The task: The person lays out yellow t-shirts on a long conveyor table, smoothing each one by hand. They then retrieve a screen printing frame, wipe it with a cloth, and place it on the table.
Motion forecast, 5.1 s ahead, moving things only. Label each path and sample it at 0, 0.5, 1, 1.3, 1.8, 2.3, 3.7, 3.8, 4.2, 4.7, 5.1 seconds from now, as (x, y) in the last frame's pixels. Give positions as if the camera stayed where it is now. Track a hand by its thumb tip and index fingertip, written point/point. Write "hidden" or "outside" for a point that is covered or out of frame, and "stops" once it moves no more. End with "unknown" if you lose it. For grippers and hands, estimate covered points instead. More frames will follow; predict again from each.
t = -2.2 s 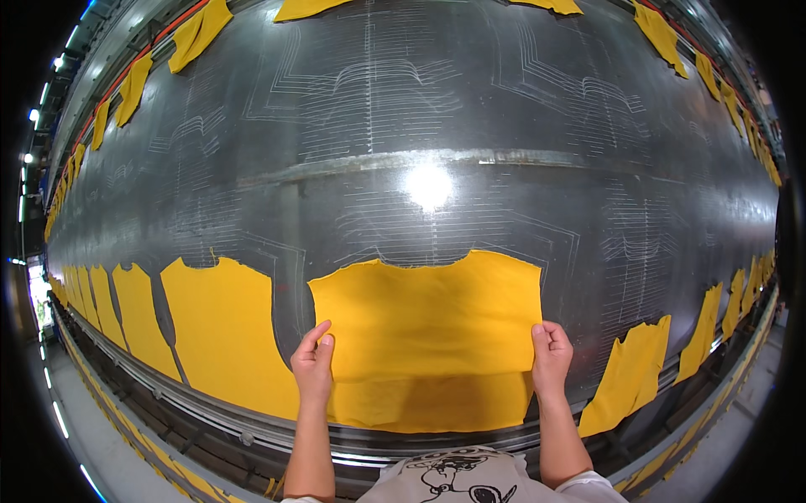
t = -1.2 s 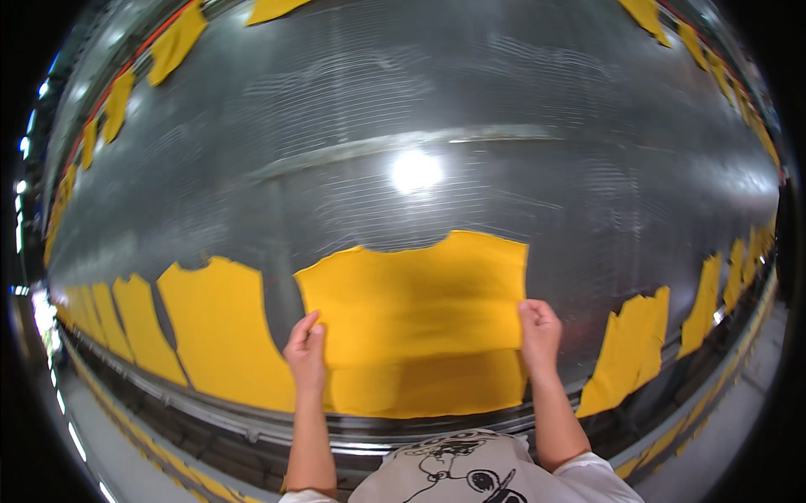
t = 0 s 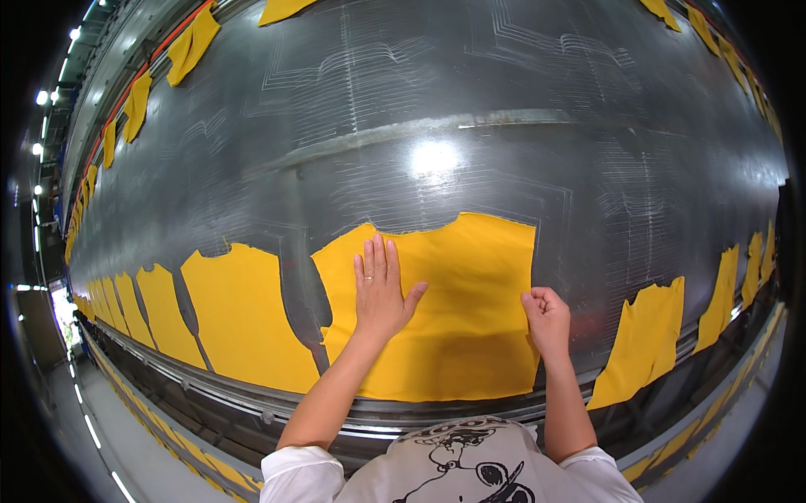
yellow t-shirt panel: (431, 309) (437, 310) (437, 311) (434, 311) (439, 314) (425, 308) (436, 342) (433, 336) (440, 327) stops
left hand: (424, 284)/(388, 243) (444, 278)/(418, 230) (499, 293)/(498, 242) (534, 275)/(538, 229) (425, 237)/(403, 205) (341, 355)/(335, 354) (346, 405)/(346, 400) (343, 401)/(338, 393) (376, 349)/(356, 325) (505, 328)/(504, 288) (492, 347)/(490, 310)
right hand: (526, 295)/(525, 295) (522, 297)/(521, 298) (519, 298)/(517, 297) (536, 306)/(538, 297) (544, 352)/(550, 344) (528, 357)/(530, 360) (533, 393)/(531, 391) (532, 387)/(535, 382) (530, 339)/(535, 338) (535, 352)/(541, 351) (536, 362)/(540, 360)

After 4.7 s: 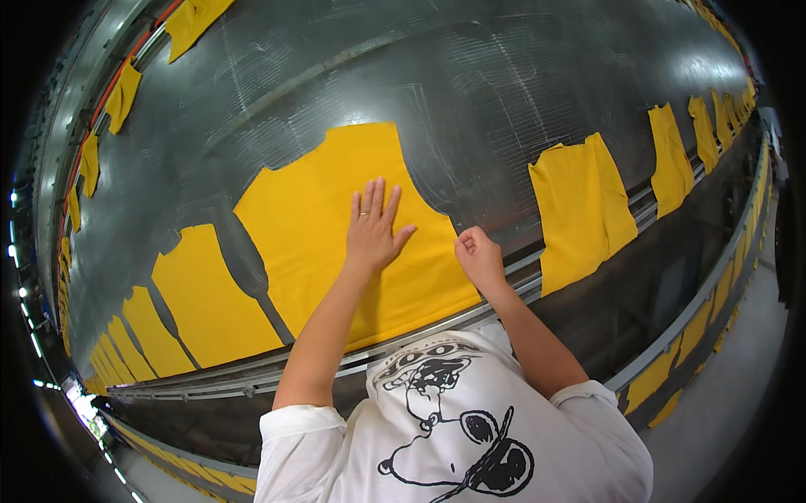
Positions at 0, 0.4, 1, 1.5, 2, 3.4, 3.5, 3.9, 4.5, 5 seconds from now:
yellow t-shirt panel: (579, 211) (579, 211) (579, 211) (579, 211) (579, 211) (579, 211) (579, 211) (569, 206) (610, 236) (640, 309)
left hand: (412, 225)/(395, 188) (408, 248)/(391, 212) (325, 245)/(291, 232) (290, 198)/(261, 183) (349, 256)/(325, 223) (417, 259)/(388, 230) (434, 245)/(406, 216) (498, 242)/(482, 216) (612, 253)/(607, 243) (658, 308)/(657, 301)
right hand: (455, 244)/(463, 242) (460, 252)/(465, 251) (458, 237)/(459, 231) (355, 196)/(348, 160) (348, 250)/(329, 213) (525, 308)/(523, 301) (547, 301)/(545, 293) (619, 230)/(625, 228) (641, 267)/(630, 261) (643, 316)/(639, 316)

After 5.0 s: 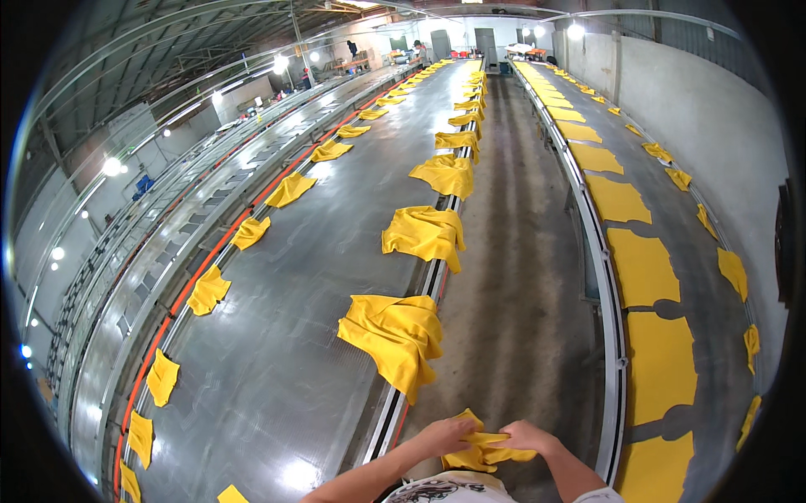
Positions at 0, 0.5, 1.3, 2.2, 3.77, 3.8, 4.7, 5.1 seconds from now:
yellow t-shirt panel: (481, 448) (524, 386) (489, 454) (309, 474) (281, 478) (280, 487) (327, 473) (306, 469)
left hand: (474, 442)/(471, 436) (473, 424)/(478, 419) (443, 458)/(445, 450) outside/(278, 502) outside outside outside outside
right hand: (493, 446)/(506, 440) (545, 433)/(545, 430) (522, 437)/(528, 431) (311, 413)/(313, 420) (280, 443)/(279, 444) (276, 451)/(276, 454) (344, 419)/(346, 420) (319, 415)/(324, 419)

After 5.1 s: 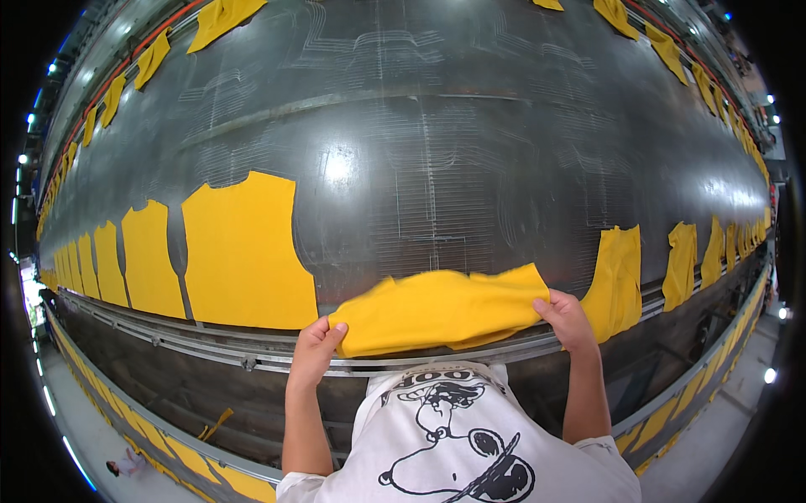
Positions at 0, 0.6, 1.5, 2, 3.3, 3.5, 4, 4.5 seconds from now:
yellow t-shirt panel: (438, 311) (420, 289) (425, 234) stops
left hand: (344, 324)/(353, 322) (326, 322)/(334, 319) (333, 191)/(338, 203) (335, 203)/(339, 215) (337, 208)/(337, 214) (377, 213)/(364, 197) unknown
right hand: (534, 301)/(524, 298) (520, 309)/(513, 311) (512, 194)/(507, 199) (512, 203)/(507, 207) (517, 209)/(514, 210) (527, 209)/(525, 209) (530, 217)/(529, 216) (510, 221)/(513, 231)

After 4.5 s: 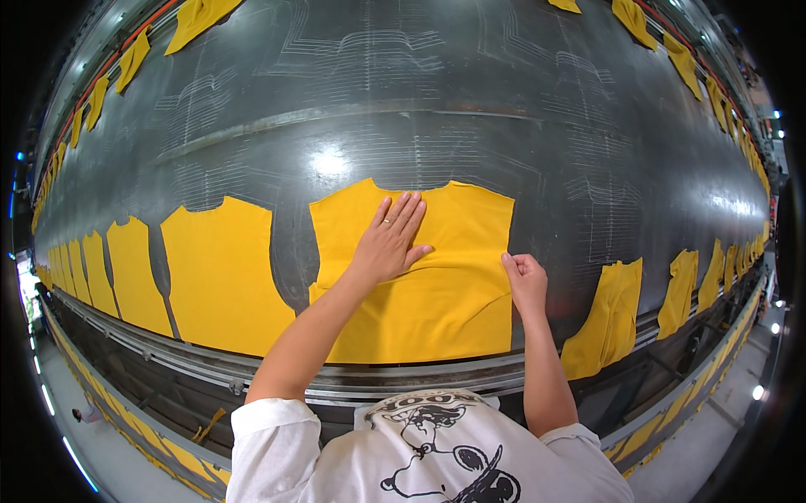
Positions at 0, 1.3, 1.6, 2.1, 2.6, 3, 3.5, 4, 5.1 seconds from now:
yellow t-shirt panel: (416, 272) (417, 275) (420, 275) (421, 269) (413, 271) (412, 271) (408, 271) (411, 272) (441, 349)
right hand: (506, 256)/(509, 264) (506, 256)/(507, 261) (503, 259)/(504, 263) (511, 234)/(513, 232) (475, 237)/(478, 230) (422, 246)/(421, 208) (420, 245)/(417, 202) (498, 226)/(518, 201) (590, 320)/(582, 310)

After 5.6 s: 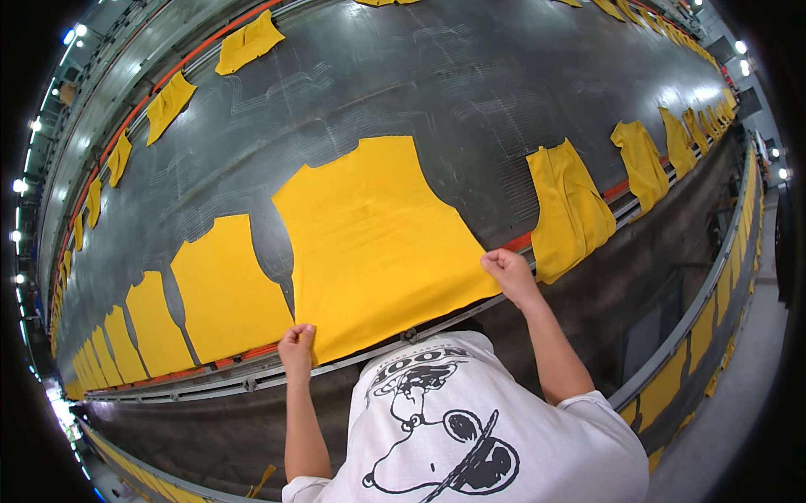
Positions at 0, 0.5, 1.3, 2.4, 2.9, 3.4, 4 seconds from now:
yellow t-shirt panel: (375, 249) (374, 239) (375, 227) (364, 236) (365, 233) stops
left hand: (307, 327)/(307, 328) (317, 292)/(299, 274) (417, 221)/(403, 192) (312, 301)/(293, 297) (305, 294)/(304, 297) (299, 304)/(292, 295) (353, 320)/(343, 326)
right hand: (484, 259)/(482, 261) (463, 241)/(469, 238) (457, 247)/(462, 242) (372, 221)/(369, 189) (374, 331)/(347, 312) (314, 271)/(294, 245) (456, 286)/(461, 281)

